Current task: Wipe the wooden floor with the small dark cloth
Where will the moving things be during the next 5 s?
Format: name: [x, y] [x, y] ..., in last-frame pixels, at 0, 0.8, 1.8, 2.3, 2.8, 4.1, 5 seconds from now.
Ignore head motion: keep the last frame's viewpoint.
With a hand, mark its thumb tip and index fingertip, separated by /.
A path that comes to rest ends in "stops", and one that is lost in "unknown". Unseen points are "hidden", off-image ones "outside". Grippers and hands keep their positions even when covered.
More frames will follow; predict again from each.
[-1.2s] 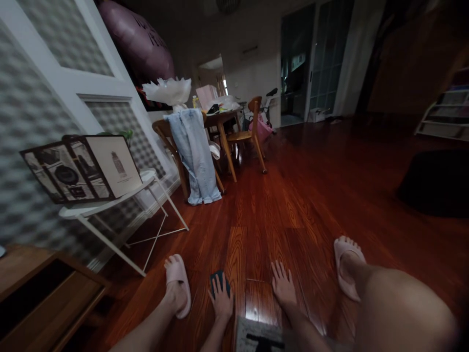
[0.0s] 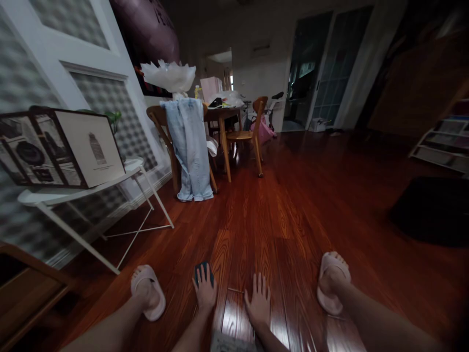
small dark teal cloth: [204, 274] [201, 287] [228, 290] [190, 286] [208, 279] stops
left hand: [211, 282]/[209, 267] [208, 296]/[205, 280] [235, 304]/[233, 281] [200, 289]/[193, 276] [214, 290]/[211, 273] stops

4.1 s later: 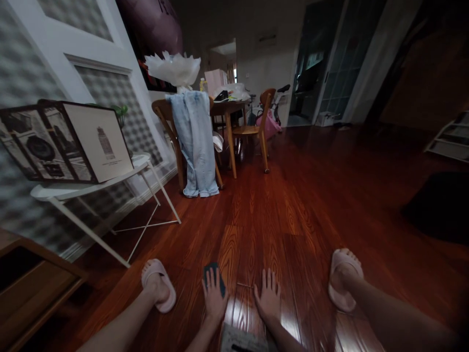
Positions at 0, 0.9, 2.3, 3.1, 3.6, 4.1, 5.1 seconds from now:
small dark teal cloth: [213, 277] [214, 274] [193, 271] [217, 269] [234, 280] [208, 268] [236, 284]
left hand: [222, 288]/[216, 270] [223, 286]/[218, 270] [199, 276]/[196, 263] [222, 281]/[221, 267] [241, 299]/[237, 278] [214, 277]/[213, 264] [180, 266]/[176, 257]

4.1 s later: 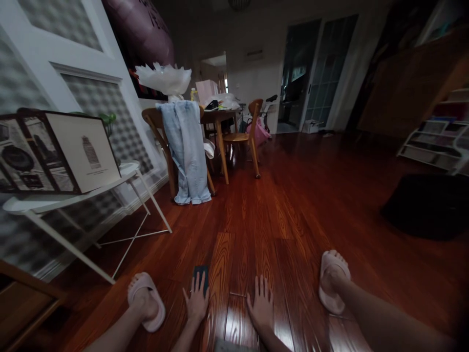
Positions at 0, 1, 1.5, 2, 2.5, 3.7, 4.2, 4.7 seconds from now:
small dark teal cloth: [200, 279] [230, 293] [242, 272] [259, 273] [263, 257] [287, 265] [219, 293] [289, 272]
left hand: [206, 288]/[206, 273] [170, 278]/[166, 268] [168, 277]/[164, 267] [171, 281]/[166, 272] [186, 292]/[180, 285] [197, 318]/[195, 299] stops
right hand: [249, 293]/[257, 278] [244, 288]/[249, 276] [238, 281]/[237, 271] [248, 283]/[251, 272] [259, 267]/[255, 259] [275, 268]/[277, 259] [215, 309]/[210, 295] [276, 273]/[280, 263]

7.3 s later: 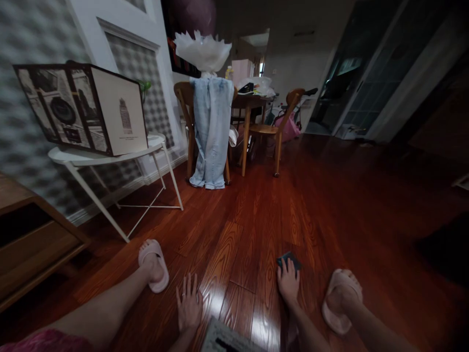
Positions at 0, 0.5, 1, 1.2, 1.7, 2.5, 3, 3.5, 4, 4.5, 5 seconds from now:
small dark teal cloth: [289, 264] [209, 279] [287, 265] [262, 266] [256, 258] [252, 262] [220, 284] [276, 273] [248, 261] [253, 270] [282, 264]
left hand: [196, 293]/[196, 276] [196, 292]/[196, 276] [197, 293]/[196, 276] [197, 292]/[195, 276] [181, 264]/[176, 253] [163, 259]/[165, 248] [191, 281]/[189, 267] [197, 293]/[196, 276] stops
right hand: [278, 268]/[279, 259] [204, 296]/[202, 281] [273, 267]/[279, 259] [247, 274]/[254, 263] [245, 271]/[247, 253] [255, 273]/[246, 258] [215, 300]/[212, 277] [263, 274]/[269, 265] [245, 273]/[241, 261] [245, 278]/[247, 267] [276, 273]/[276, 257]

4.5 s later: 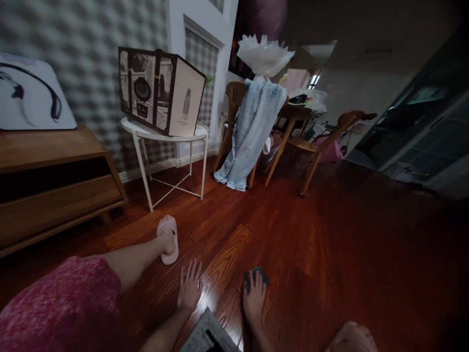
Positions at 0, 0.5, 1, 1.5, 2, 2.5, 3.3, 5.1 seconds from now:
small dark teal cloth: [256, 280] [287, 287] [227, 274] [297, 293] [221, 276] [294, 293] [252, 268] [237, 238]
right hand: [245, 284]/[249, 273] [278, 293]/[282, 276] [224, 286]/[221, 269] [286, 296]/[288, 282] [216, 284]/[216, 268] [283, 294]/[292, 281] [250, 279]/[248, 261] [229, 241]/[232, 234]

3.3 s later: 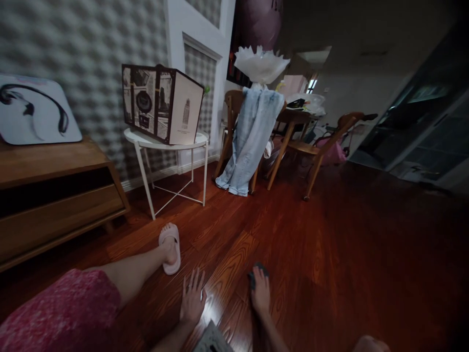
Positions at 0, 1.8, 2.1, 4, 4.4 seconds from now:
small dark teal cloth: [258, 277] [241, 245] [210, 246] [294, 291] [236, 256]
right hand: [256, 289]/[253, 270] [233, 248]/[236, 241] [204, 253]/[201, 243] [283, 286]/[289, 279] [231, 264]/[229, 251]

